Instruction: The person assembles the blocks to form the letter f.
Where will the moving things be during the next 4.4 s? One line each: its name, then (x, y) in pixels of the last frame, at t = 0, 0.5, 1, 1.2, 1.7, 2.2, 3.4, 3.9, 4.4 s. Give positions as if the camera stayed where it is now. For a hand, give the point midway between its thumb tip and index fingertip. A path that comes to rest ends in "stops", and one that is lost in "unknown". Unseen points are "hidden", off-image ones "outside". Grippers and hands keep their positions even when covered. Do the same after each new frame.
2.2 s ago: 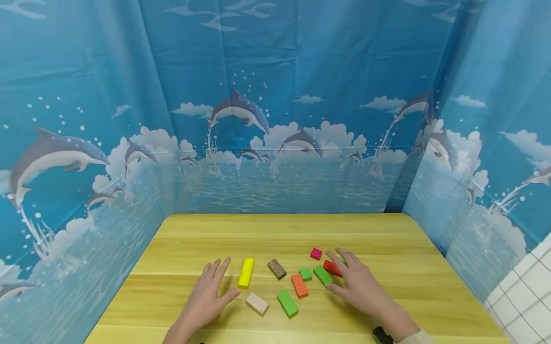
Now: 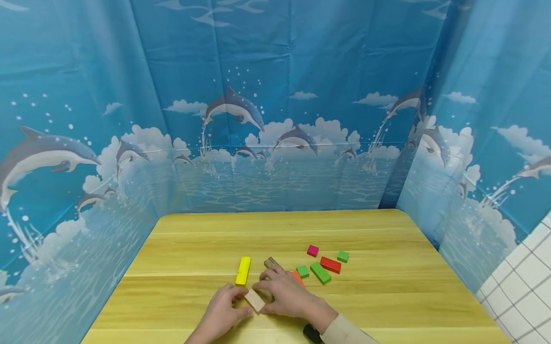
pale wooden block: (255, 301) (256, 302) (259, 299) (262, 302) (270, 310) (275, 313) stops
left hand: (260, 301) (263, 303) (267, 301) (271, 305) (280, 312) (284, 316) (278, 308) (270, 289) (261, 275)
right hand: (263, 299) (263, 302) (267, 300) (270, 303) (279, 313) (285, 316) stops

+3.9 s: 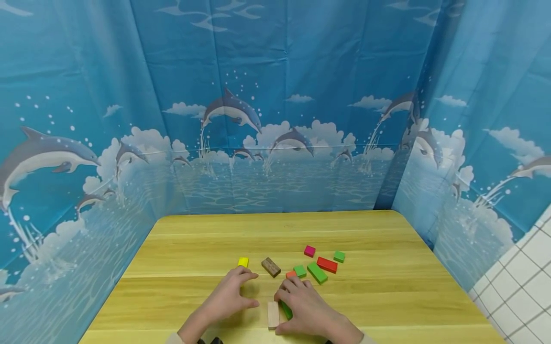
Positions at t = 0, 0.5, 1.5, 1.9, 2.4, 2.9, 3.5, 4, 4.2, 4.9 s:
long yellow block: (243, 262) (243, 262) (243, 262) (240, 272) (243, 271) (251, 276) (264, 279) (268, 281) stops
left hand: (267, 289) (259, 275) (253, 271) (252, 271) (256, 271) (264, 274) (276, 277) (281, 280) stops

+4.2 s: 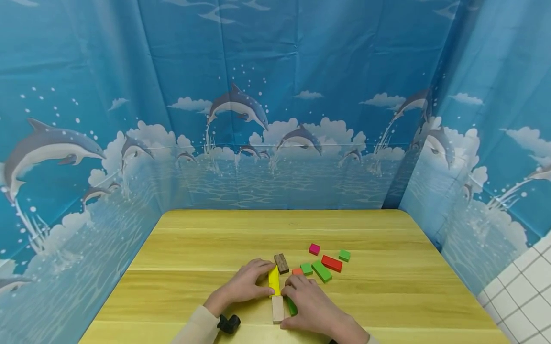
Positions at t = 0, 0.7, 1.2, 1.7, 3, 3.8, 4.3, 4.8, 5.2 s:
left hand: (285, 277) (286, 279) (286, 277) (285, 259) (292, 258) (291, 261) (287, 260) (293, 254) (290, 250)

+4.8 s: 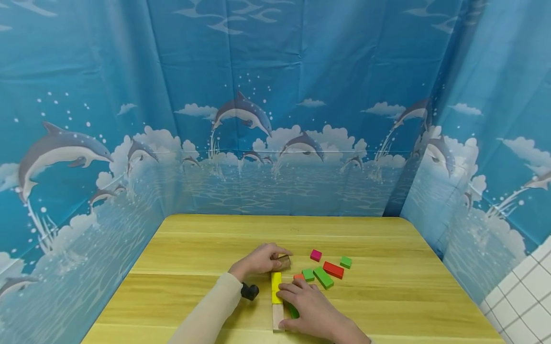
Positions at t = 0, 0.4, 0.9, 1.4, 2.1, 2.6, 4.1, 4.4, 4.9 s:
left hand: (295, 259) (292, 255) (288, 257) (287, 260) (288, 265) (287, 265) (298, 271) (302, 281) (311, 302)
right hand: (284, 309) (284, 309) (285, 309) (285, 310) (286, 311) (287, 311) (303, 294) (312, 287) (315, 285)

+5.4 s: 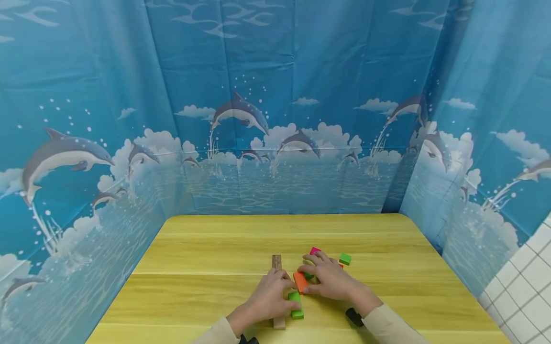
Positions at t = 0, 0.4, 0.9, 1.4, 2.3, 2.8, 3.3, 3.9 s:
orange block: (300, 282) (300, 281) (301, 281) (301, 281) (300, 278) (299, 268) (300, 260) (294, 257)
left hand: (308, 298) (298, 282) (295, 281) (295, 289) (294, 290) unknown
right hand: (308, 279) (308, 280) (308, 281) (308, 277) (305, 272) (307, 262) (308, 255) (304, 252)

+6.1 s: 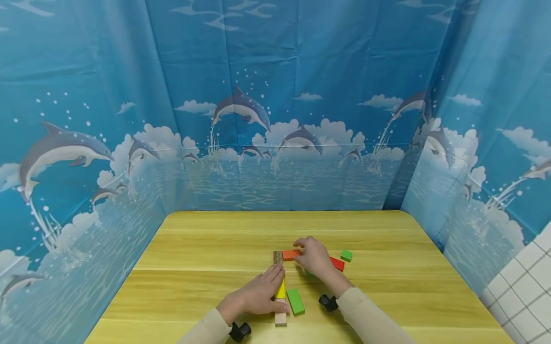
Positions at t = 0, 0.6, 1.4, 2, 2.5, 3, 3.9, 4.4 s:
green rectangular block: (295, 302) (295, 302) (295, 302) (295, 301) (296, 300) (298, 295) (296, 271) (291, 259)
right hand: (302, 253) (304, 261) (302, 289) (298, 300) (300, 302) (301, 295) (301, 266) (296, 255)

